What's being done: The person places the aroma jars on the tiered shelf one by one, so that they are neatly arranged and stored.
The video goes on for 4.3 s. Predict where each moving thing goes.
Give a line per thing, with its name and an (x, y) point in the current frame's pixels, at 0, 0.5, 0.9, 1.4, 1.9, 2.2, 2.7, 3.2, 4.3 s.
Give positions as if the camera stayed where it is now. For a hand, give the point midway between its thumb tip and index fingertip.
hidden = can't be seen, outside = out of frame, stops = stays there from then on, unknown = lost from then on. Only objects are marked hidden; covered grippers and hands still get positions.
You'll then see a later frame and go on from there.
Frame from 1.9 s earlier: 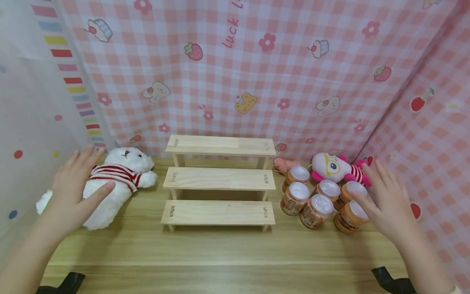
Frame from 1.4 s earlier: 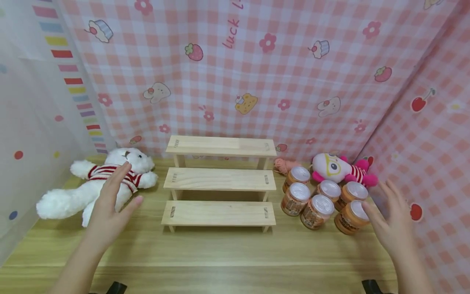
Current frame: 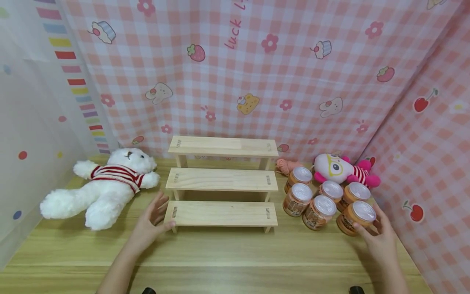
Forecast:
orange aroma jar: (356, 218) (356, 218) (358, 218) (363, 212) (366, 202) (358, 192) (332, 179) (304, 167) (236, 144)
right hand: (358, 210) (358, 210) (359, 210) (365, 205) (368, 194) (359, 184) (335, 171) (307, 158) (237, 133)

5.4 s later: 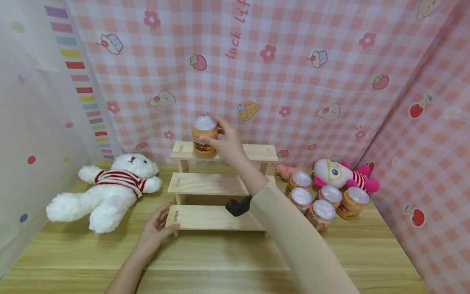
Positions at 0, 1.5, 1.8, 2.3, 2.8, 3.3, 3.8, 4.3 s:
right hand: (204, 125) (242, 155) (258, 170) (290, 190) (317, 204) (320, 209) stops

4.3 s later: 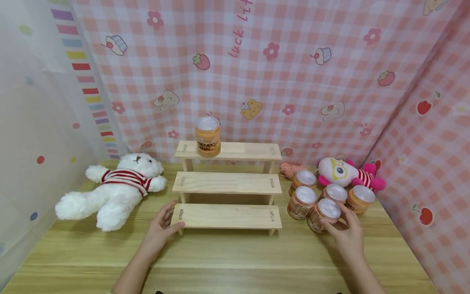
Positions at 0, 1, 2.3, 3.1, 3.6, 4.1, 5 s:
peach patterned aroma jar: (324, 216) (329, 211) (290, 167) (258, 143) (247, 138) stops
right hand: (324, 209) (331, 203) (292, 157) (258, 134) (248, 128) (245, 127) (249, 130)

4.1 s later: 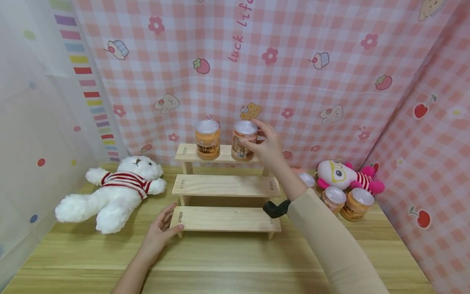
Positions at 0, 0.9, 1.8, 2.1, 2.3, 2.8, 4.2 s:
right hand: (244, 130) (249, 133) (283, 167) (301, 177) (312, 181) (337, 191) (354, 197)

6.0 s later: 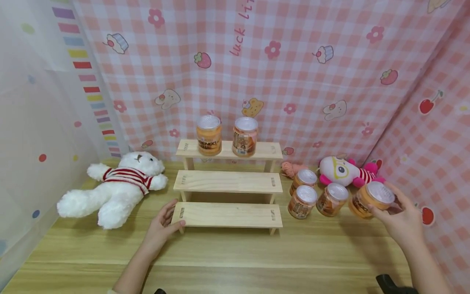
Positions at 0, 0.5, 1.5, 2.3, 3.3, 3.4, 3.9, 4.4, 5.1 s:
orange aroma jar: (371, 200) (354, 195) (282, 180) (230, 177) (211, 170) stops
right hand: (368, 191) (351, 186) (281, 172) (229, 167) (209, 161) (209, 161) (208, 160) (216, 165) (255, 183)

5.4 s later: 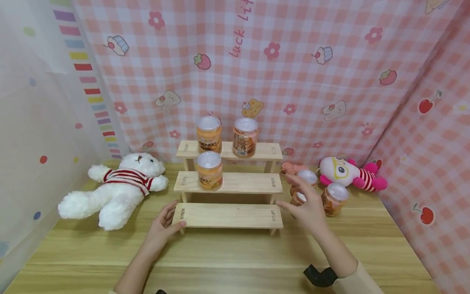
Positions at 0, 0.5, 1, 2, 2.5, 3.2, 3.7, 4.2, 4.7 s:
peach patterned aroma jar: (333, 200) (333, 200) (333, 200) (332, 200) (333, 201) (340, 198) (339, 196) (316, 188) (290, 182)
right hand: (278, 187) (311, 191) (329, 191) (328, 191) (329, 191) (336, 189) (335, 186) (313, 178) (287, 172)

